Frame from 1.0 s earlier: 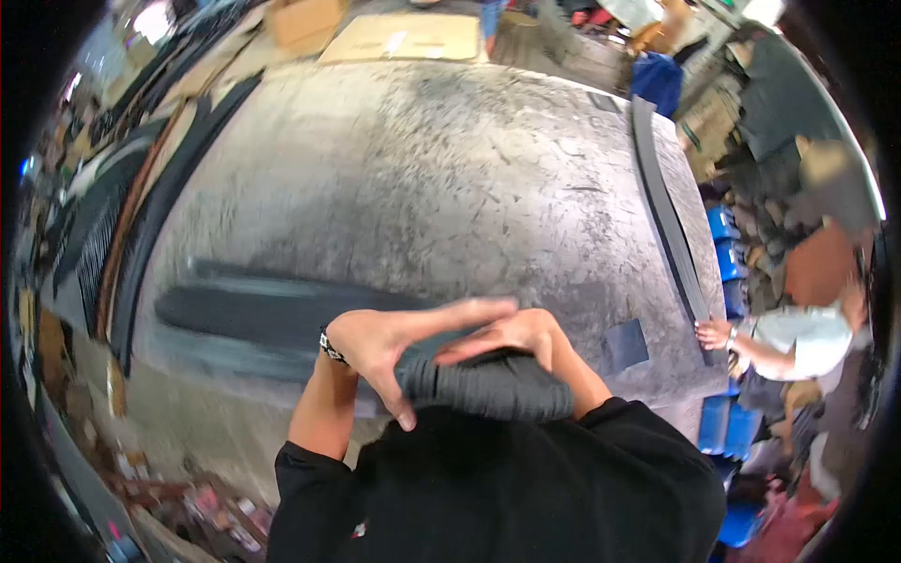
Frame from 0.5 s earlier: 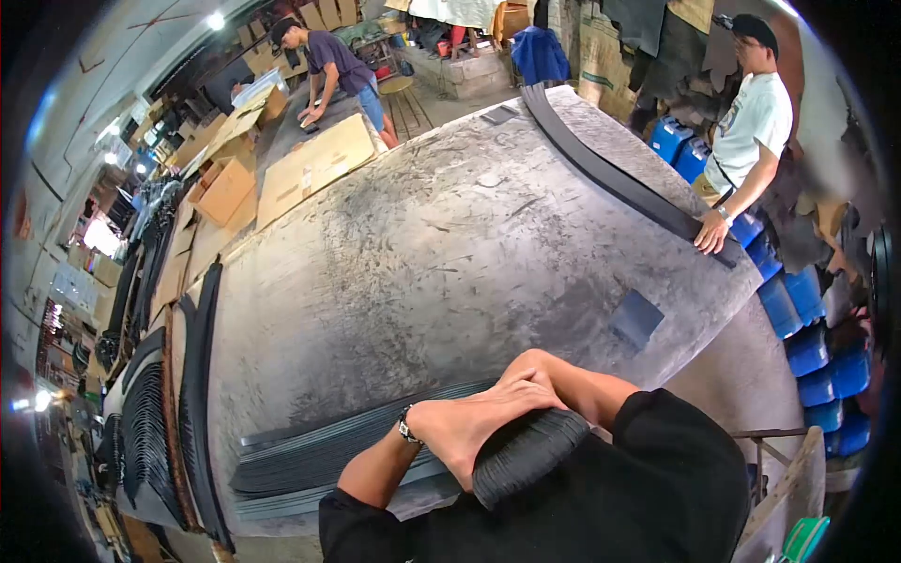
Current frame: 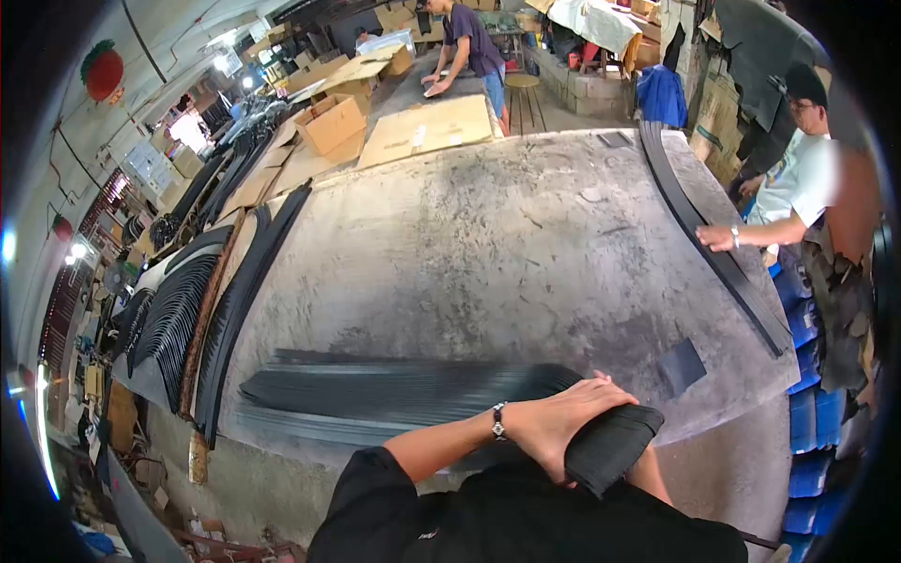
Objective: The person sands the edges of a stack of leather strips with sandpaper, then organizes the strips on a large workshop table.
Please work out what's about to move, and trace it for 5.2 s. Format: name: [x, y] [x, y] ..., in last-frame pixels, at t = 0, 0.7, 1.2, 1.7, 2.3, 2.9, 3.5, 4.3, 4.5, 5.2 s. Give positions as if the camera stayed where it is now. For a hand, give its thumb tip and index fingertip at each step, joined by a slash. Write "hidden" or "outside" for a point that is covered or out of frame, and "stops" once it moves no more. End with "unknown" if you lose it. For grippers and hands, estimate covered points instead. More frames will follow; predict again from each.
stack of long black leather strips: [458, 394] [499, 361] [501, 360] [502, 362] [467, 378] [469, 369] [467, 354] [429, 377] [434, 379] [478, 378]
dark square sandpaper sheet: [680, 367] [680, 367] [683, 369] [716, 365] stops
left hand: [565, 482]/[637, 401] [643, 388]/[651, 339] [643, 306]/[638, 301] [639, 354]/[623, 329] [615, 388]/[598, 350] [437, 410]/[399, 419] [408, 415]/[380, 431] [309, 428]/[321, 434] [307, 389]/[312, 396] [311, 388]/[312, 396]
right hand: [600, 383]/[596, 373] [711, 366]/[724, 357] [708, 372]/[708, 375] [720, 356]/[730, 342] [629, 399]/[622, 342] [630, 370]/[613, 315] [628, 354]/[613, 299] [635, 394]/[626, 335] stops

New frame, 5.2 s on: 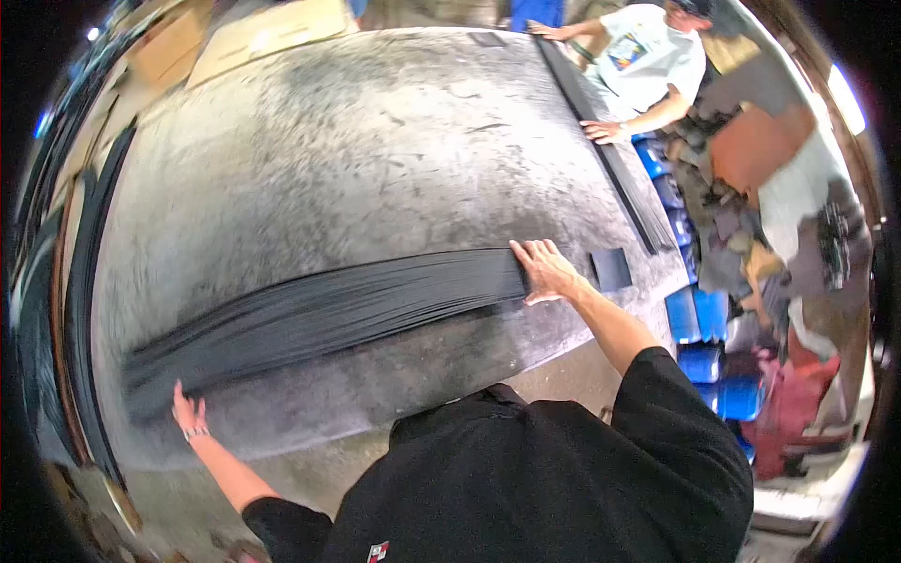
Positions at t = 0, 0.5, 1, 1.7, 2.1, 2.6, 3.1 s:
stack of long black leather strips: [345, 307] [341, 307] [371, 316] [454, 268] stops
left hand: [175, 378]/[179, 385] [475, 346]/[464, 268] [507, 316]/[513, 251] [563, 258]/[548, 201] [529, 272]/[515, 247] [487, 437]/[487, 433] [505, 468]/[498, 469]
right hand: [528, 306]/[515, 242] [527, 318]/[520, 256] [542, 304]/[526, 249] [632, 264]/[638, 249] [636, 261]/[635, 250] [609, 270]/[605, 274] [635, 356]/[628, 348]

